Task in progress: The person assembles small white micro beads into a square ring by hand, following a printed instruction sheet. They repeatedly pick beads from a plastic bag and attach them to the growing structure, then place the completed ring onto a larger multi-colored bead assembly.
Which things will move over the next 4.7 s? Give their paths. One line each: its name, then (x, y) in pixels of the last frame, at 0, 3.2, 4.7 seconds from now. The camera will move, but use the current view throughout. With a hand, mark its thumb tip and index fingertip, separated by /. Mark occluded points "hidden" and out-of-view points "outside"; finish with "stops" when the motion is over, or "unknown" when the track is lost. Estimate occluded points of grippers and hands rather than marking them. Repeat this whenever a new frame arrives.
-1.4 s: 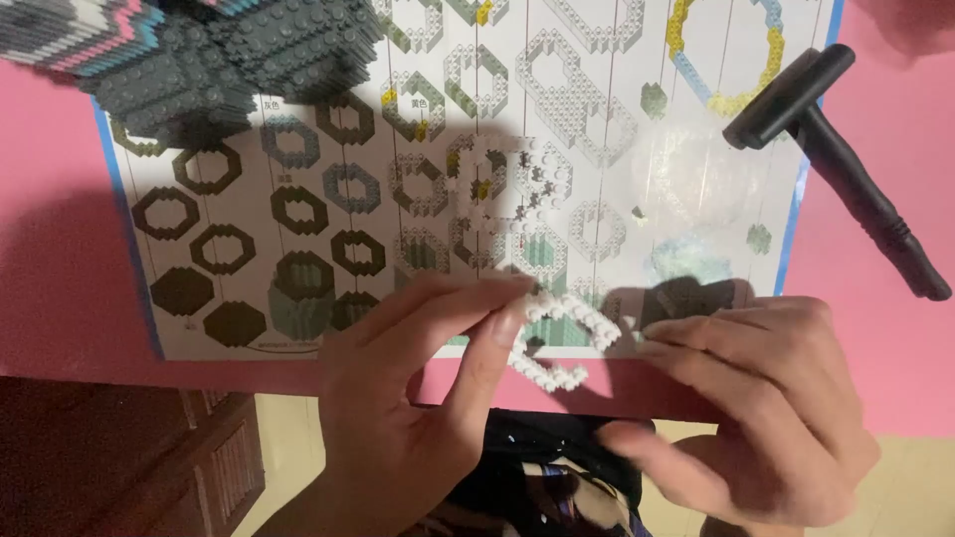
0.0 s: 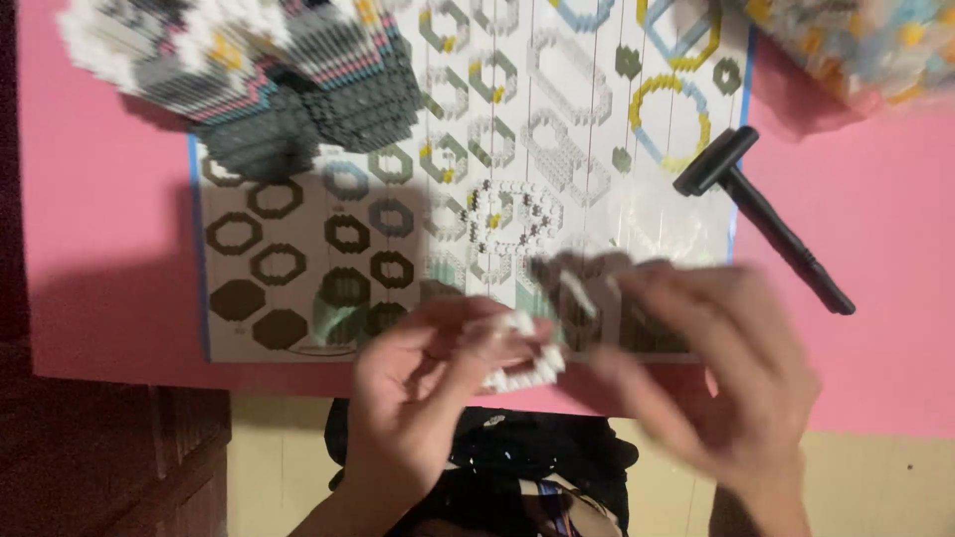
white micro-block ring: (518, 352) hidden (544, 376)
small white micro block: hidden (619, 169) (622, 340)
right hand: (594, 356)/(643, 283) (643, 129)/(644, 146) (630, 349)/(636, 332)

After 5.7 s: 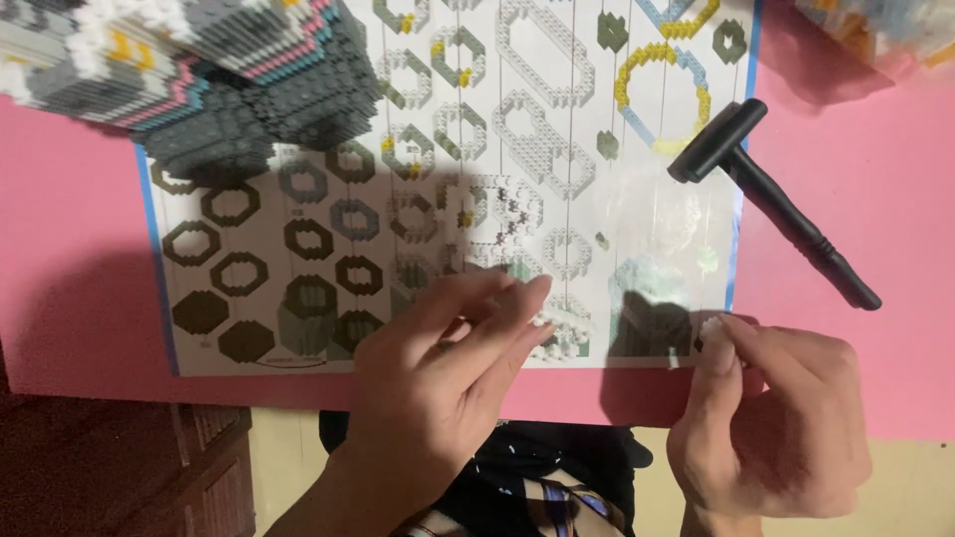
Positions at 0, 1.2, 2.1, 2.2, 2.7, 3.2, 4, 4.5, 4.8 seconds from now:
white micro-block ring: (549, 327) (537, 364) (517, 420) (516, 420) (516, 425) (514, 430) (507, 429) (495, 436) (473, 452)
small white micro block: (712, 328) (652, 359) (580, 388) (567, 390) (560, 419) (556, 429) (547, 434) (558, 427) (546, 444)
left hand: (538, 330)/(542, 281) (526, 371)/(541, 317) (512, 417)/(546, 388) (514, 419)/(543, 384) (542, 439)/(543, 383) (540, 434)/(535, 407) (519, 425)/(518, 401) (503, 413)/(529, 402) (494, 419)/(498, 416)
right hand: (733, 330)/(730, 337) (641, 361)/(670, 356) (572, 411)/(585, 392) (566, 410)/(583, 393) (534, 413)/(564, 413) (535, 418)/(563, 420) (524, 435)/(525, 395) (533, 446)/(558, 440) (521, 457)/(547, 459)

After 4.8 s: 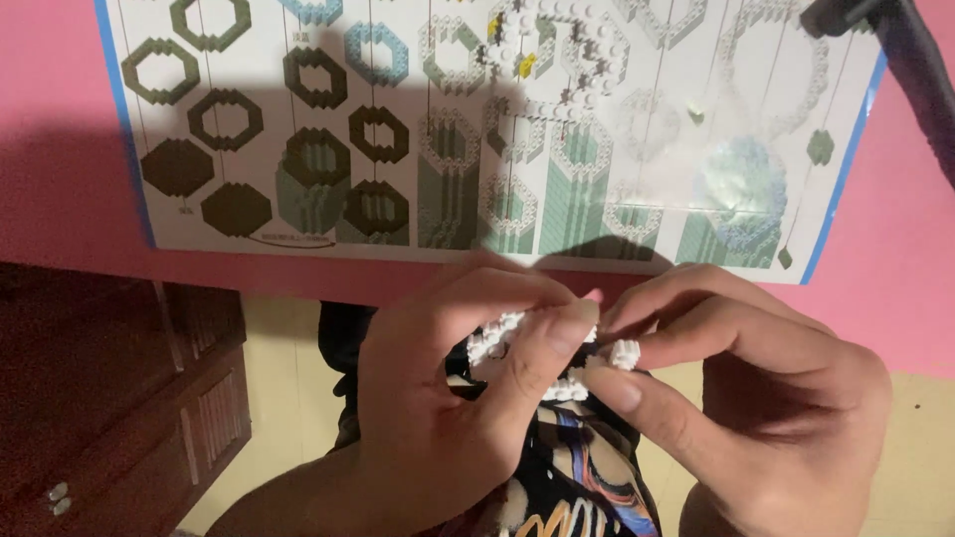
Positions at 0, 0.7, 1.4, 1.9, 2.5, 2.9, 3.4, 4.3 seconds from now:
white micro-block ring: (537, 355) (540, 362) (551, 390) (560, 399) (563, 399) (561, 391) (562, 385) (604, 361)
small white micro block: (624, 354) (619, 349) (634, 372) (647, 380) (646, 381) (640, 373) (644, 364) (650, 348)
left hand: (580, 312)/(577, 312) (583, 315)/(598, 318) (604, 331)/(600, 355) (606, 346)/(588, 347) (614, 350)/(589, 347) (613, 347)/(583, 340) (637, 370)/(593, 342) (607, 330)/(614, 333)
right hand: (590, 367)/(625, 370) (591, 367)/(621, 368) (623, 400)/(638, 403) (636, 410)/(651, 412) (633, 409)/(655, 407) (624, 400)/(658, 402) (617, 392)/(642, 411) (642, 365)/(635, 338)

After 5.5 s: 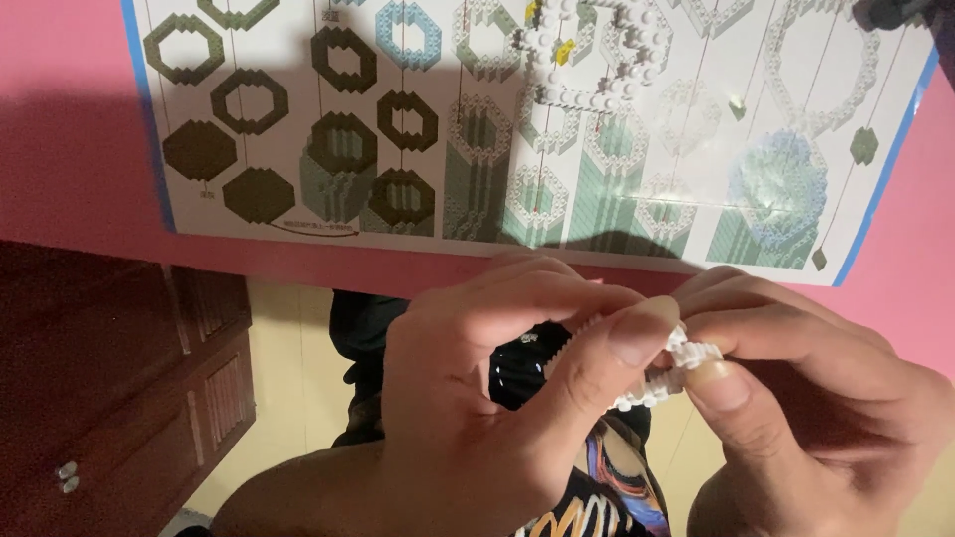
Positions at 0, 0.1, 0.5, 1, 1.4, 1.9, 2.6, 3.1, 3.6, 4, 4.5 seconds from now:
white micro-block ring: (633, 361) (633, 359) (643, 369) (649, 372) (654, 369) (650, 359) (655, 321) (645, 341) (617, 346) (638, 329) (631, 313)
small white micro block: (697, 355) (699, 349) (709, 357) (716, 358) (721, 358) (705, 346) hidden hidden hidden hidden hidden
left hand: (658, 327)/(631, 313) (652, 333)/(601, 311) (664, 343)/(602, 319) (664, 321)/(659, 334) (661, 328)/(654, 330) (667, 329)/(662, 323) (654, 318)/(647, 264) (648, 327)/(644, 310) (633, 323)/(611, 322) (597, 317)/(619, 268) (575, 293)/(593, 267)
right hand: (687, 356)/(670, 345) (690, 349)/(671, 338) (708, 368)/(692, 344) (716, 369)/(701, 343) (720, 366)/(704, 341) (706, 349)/(687, 331) (705, 337)/(691, 314) (690, 352)/(681, 327) (661, 345)/(653, 331) (699, 321)/(682, 307) (680, 346)/(672, 312)

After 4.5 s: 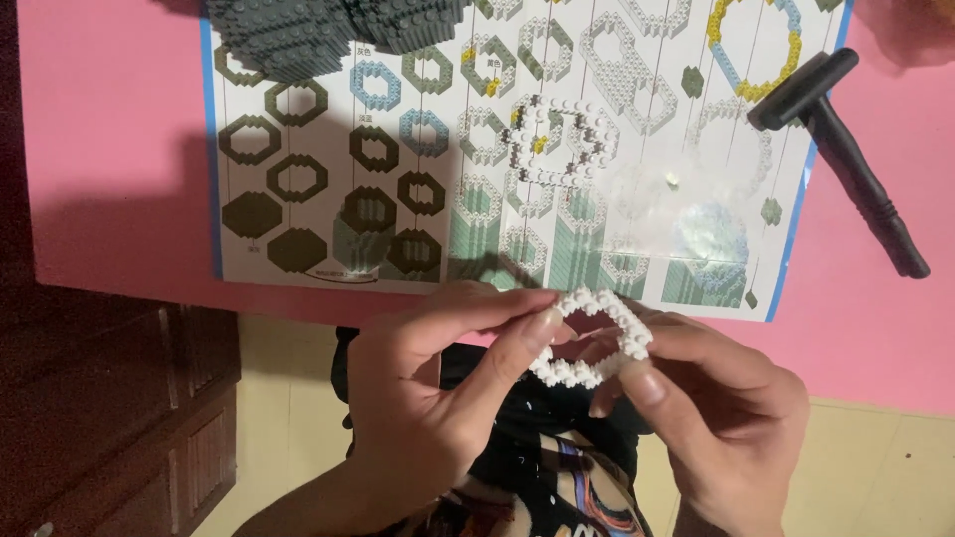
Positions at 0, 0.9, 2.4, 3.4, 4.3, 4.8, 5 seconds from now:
white micro-block ring: (588, 339) (581, 290) (604, 243) (624, 239) (618, 230) (614, 238) (626, 243)
white micro-block ring: (558, 142) (558, 142) (558, 142) (527, 169) (537, 175) (529, 178) (529, 178)
left hand: (541, 320)/(556, 302) (536, 296)/(551, 262) (565, 198)/(509, 58) (521, 201)/(546, 22) (511, 215)/(495, 16) (622, 261)/(628, 180) (644, 260)/(654, 183)
right hand: (630, 367)/(624, 341) (747, 319)/(728, 323) (584, 289)/(650, 203) (602, 290)/(680, 213) (576, 296)/(692, 211) (588, 300)/(695, 201) (610, 285)/(687, 217)

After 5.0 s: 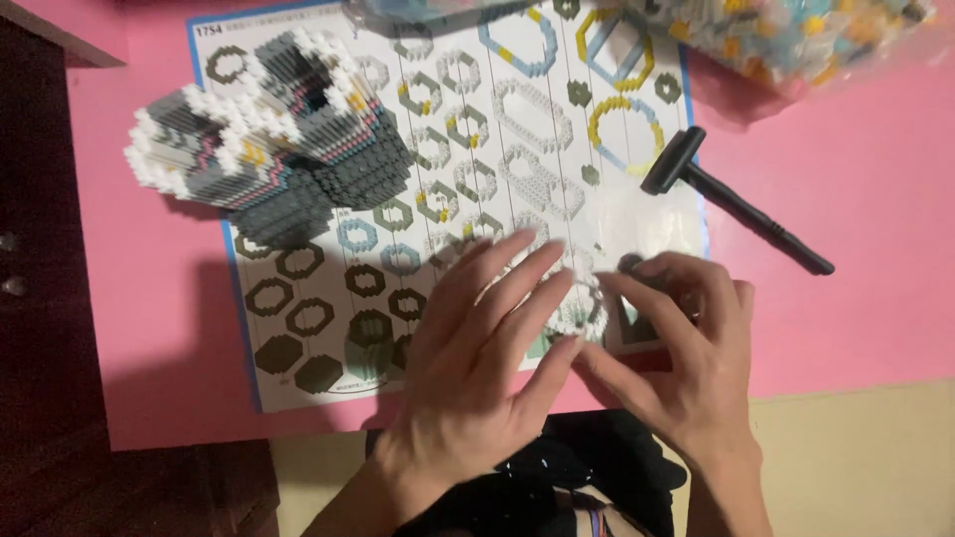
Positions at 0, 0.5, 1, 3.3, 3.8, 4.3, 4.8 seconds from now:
white micro-block ring: (570, 309) (529, 429) (487, 390) (470, 362) (438, 363) (360, 386) (532, 378)
small white micro block: hidden hidden hidden hidden hidden outside (659, 425)
left hand: (575, 326)/(559, 274) (537, 426)/(546, 401) (525, 412)/(527, 388) (468, 370)/(482, 342) (442, 363)/(446, 335) (375, 385)/(383, 366) (492, 342)/(547, 336)
right hand: (570, 343)/(611, 278) (520, 464)/(561, 387) (751, 148)/(771, 87) unknown

